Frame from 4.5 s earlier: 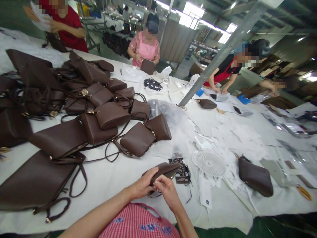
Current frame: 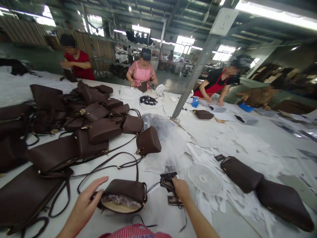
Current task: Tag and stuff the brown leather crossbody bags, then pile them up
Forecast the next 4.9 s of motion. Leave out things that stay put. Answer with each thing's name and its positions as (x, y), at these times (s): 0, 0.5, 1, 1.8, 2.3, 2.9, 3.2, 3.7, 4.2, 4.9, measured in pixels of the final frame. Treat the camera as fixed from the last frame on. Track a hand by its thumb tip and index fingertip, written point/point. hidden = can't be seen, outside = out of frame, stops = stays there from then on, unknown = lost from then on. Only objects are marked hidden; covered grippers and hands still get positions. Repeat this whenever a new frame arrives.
brown leather crossbody bag: (123, 196) (121, 196) (121, 196) (116, 203) (120, 200) (123, 198) (123, 198) (117, 202) (118, 201) (119, 200)
black hang tag: (168, 180) (170, 185) (143, 200) (101, 224) (106, 217) hidden hidden hidden (109, 209) (111, 207)
left hand: (103, 189)/(108, 180) (155, 219)/(160, 198) unknown
right hand: (177, 182)/(173, 181) (172, 191)/(172, 187) (134, 236)/(141, 201) (89, 215)/(92, 221) (103, 194)/(108, 197) (103, 187)/(106, 188) (104, 186)/(106, 187) (95, 194)/(91, 198) (96, 191)/(95, 196) (97, 190)/(96, 195)

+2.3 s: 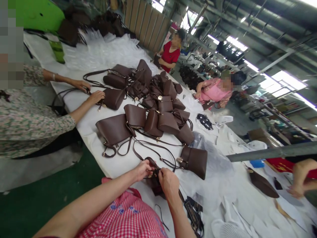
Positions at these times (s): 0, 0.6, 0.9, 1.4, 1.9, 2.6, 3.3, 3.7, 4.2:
black hang tag: (157, 187) hidden hidden hidden (165, 185) (167, 185) stops
left hand: (151, 171)/(155, 163) (157, 169)/(160, 166) (155, 167)/(158, 167) (150, 161)/(153, 165) (152, 163)/(153, 162) stops
right hand: (161, 171)/(161, 174) (161, 164)/(160, 166) (161, 165)/(161, 166) (155, 164)/(152, 164) (156, 163)/(153, 165) (157, 163)/(154, 165) (158, 161)/(154, 164) (158, 160)/(154, 161) (160, 159)/(158, 162)

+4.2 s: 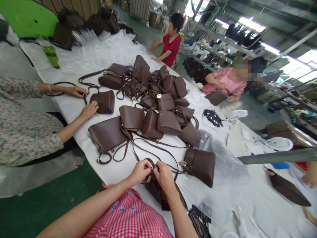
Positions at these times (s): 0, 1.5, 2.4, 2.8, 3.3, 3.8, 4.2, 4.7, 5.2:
brown leather crossbody bag: (159, 189) (161, 190) (160, 188) (159, 186) (166, 196) (173, 203) outside (193, 225) (188, 224)
black hang tag: (164, 199) hidden hidden (149, 171) (150, 179) (151, 189) stops
left hand: (150, 170)/(150, 169) (152, 164)/(154, 162) (147, 164)/(148, 166) (150, 164)/(151, 167) (141, 170)/(142, 170) (170, 165)/(171, 162) (174, 214)/(175, 221) (169, 162)/(166, 161) (192, 186)/(182, 195)
right hand: (157, 167)/(155, 169) (154, 176)/(152, 176) (153, 167)/(151, 168) (153, 173)/(153, 168) (164, 184)/(161, 182) (163, 188)/(161, 179) (215, 168)/(195, 155) outside outside

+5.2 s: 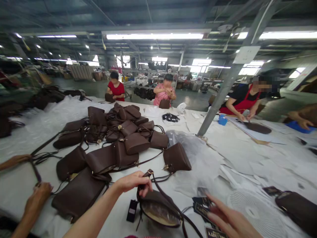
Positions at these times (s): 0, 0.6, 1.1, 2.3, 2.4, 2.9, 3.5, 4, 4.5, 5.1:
brown leather crossbody bag: (159, 212) (156, 202) (154, 200) (154, 196) (151, 200) (150, 200) (151, 196) (153, 198) (153, 197) (155, 196)
left hand: (149, 180)/(151, 193) (147, 191)/(149, 182) (139, 176)/(140, 174) (128, 160)/(129, 159) (137, 161)/(137, 163) (148, 176)/(142, 173) (137, 156)/(135, 166) (159, 182)/(158, 175) (156, 176)/(151, 176) (150, 175)/(143, 180)
right hand: (207, 213)/(202, 196) (156, 170)/(158, 174) (162, 175)/(162, 180) (175, 198)/(173, 202) (172, 189)/(173, 192) (165, 168)/(167, 170) (156, 185)/(157, 188) (150, 171)/(151, 171) (154, 158)/(155, 156) (193, 168)/(189, 169)

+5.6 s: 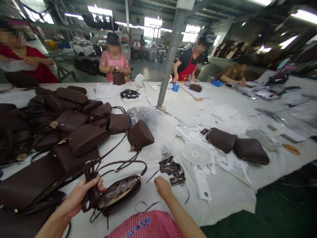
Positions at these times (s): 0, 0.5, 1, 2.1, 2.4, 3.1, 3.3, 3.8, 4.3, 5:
brown leather crossbody bag: (119, 195) (120, 193) (120, 190) (109, 209) (109, 207) (110, 206) (110, 208) (109, 206) (115, 201) (115, 202)
white paper strip: hidden hidden hidden (114, 203) (115, 207) (115, 188) (112, 190) (110, 182) (119, 188) (117, 190)
left hand: (101, 179)/(98, 183) (101, 175)/(97, 182) (104, 173)/(99, 181) (109, 188)/(111, 169) (114, 189)/(110, 164) (106, 176)/(109, 185) (110, 179)/(112, 188) (111, 182)/(114, 183) (115, 186)/(118, 179) (113, 189)/(118, 185)
right hand: (158, 183)/(154, 183) (156, 172)/(154, 165) (156, 166)/(153, 168) (105, 195)/(106, 188) (106, 184)/(112, 181) (107, 192)/(113, 185) (110, 193)/(115, 190) (109, 186)/(112, 189) (114, 184)/(122, 189) (111, 187)/(118, 188)

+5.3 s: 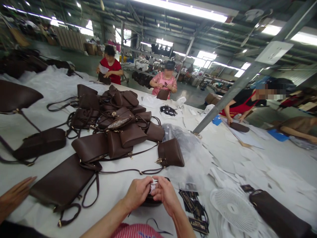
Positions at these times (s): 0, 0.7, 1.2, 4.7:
brown leather crossbody bag: (150, 198) (152, 193) (153, 189) (155, 187)
white paper strip: (154, 186) (159, 173) (156, 174) hidden
left hand: (149, 184)/(153, 186) (151, 192)/(156, 189) (146, 190)/(153, 188) (149, 189)/(153, 185)
right hand: (157, 176)/(153, 178) (163, 165)/(162, 168) (155, 178)/(157, 178) unknown

